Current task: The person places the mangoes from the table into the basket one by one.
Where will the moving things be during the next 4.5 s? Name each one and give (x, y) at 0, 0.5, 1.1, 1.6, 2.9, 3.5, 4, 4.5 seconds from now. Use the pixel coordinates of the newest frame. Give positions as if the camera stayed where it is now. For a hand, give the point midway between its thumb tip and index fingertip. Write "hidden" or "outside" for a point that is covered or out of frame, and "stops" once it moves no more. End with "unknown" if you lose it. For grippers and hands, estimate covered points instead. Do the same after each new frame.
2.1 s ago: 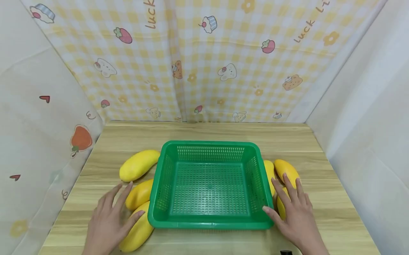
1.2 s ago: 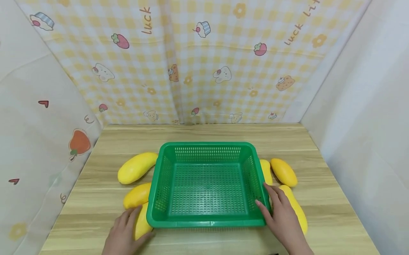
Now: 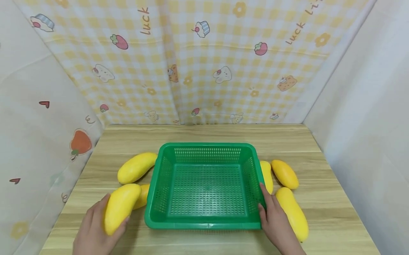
large yellow mango: (121, 208) (134, 195) (164, 177) (183, 170) (189, 173) (190, 170) (191, 169) (192, 167)
left hand: (115, 208) (127, 197) (159, 179) (181, 170) (189, 174) (190, 172) (191, 169) (192, 168)

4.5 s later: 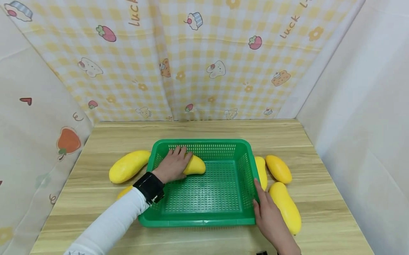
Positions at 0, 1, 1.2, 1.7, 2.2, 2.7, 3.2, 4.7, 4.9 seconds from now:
small orange-yellow mango: (125, 193) (125, 193) (125, 193) (125, 193) (125, 193) (125, 193) (125, 193) (136, 192) (136, 192)
left hand: (186, 166) (187, 167) (186, 166) (179, 161) (158, 154) (143, 161) (137, 177) (135, 193) (132, 193)

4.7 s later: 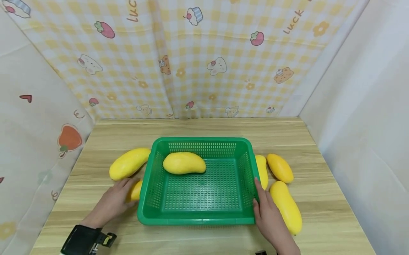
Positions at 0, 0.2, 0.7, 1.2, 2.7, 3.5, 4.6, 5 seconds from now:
small orange-yellow mango: (132, 191) (132, 192) (124, 185) (138, 170) (209, 155) (225, 162) (227, 165) (226, 166)
left hand: (134, 191) (131, 192) (121, 186) (135, 170) (208, 155) (224, 161) (228, 165) (227, 166)
right hand: (252, 190) (252, 190) (253, 191) (253, 190) (256, 197) stops

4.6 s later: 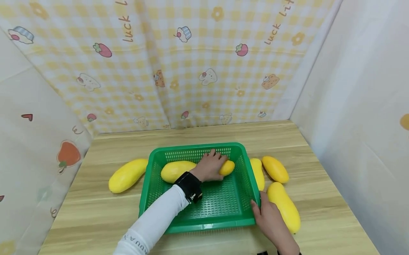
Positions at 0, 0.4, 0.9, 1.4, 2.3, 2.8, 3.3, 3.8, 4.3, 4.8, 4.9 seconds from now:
large yellow mango: (128, 175) (128, 175) (128, 175) (128, 175) (128, 175) (128, 175) (128, 175) (129, 168) stops
left hand: (224, 168) (223, 169) (223, 169) (222, 169) (182, 145) (137, 148) (126, 168) (128, 171) stops

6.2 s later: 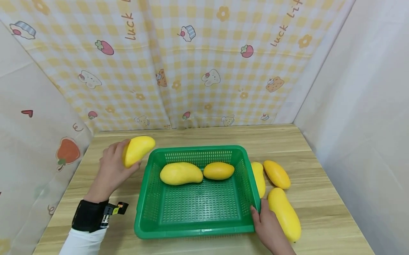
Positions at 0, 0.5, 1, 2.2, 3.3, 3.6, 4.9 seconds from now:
large yellow mango: (135, 152) (158, 151) (178, 159) (191, 186) (184, 193) stops
left hand: (130, 153) (153, 152) (173, 159) (190, 187) (185, 197) stops

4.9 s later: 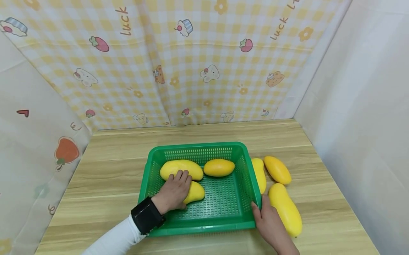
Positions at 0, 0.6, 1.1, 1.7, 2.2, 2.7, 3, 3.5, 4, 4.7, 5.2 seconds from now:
left hand: (186, 196) (182, 194) (156, 179) (143, 188) (147, 195) stops
right hand: (252, 203) (251, 203) (252, 203) (252, 203) (252, 203) (251, 202) (263, 195) (280, 179) (281, 173) (277, 167) (276, 171)

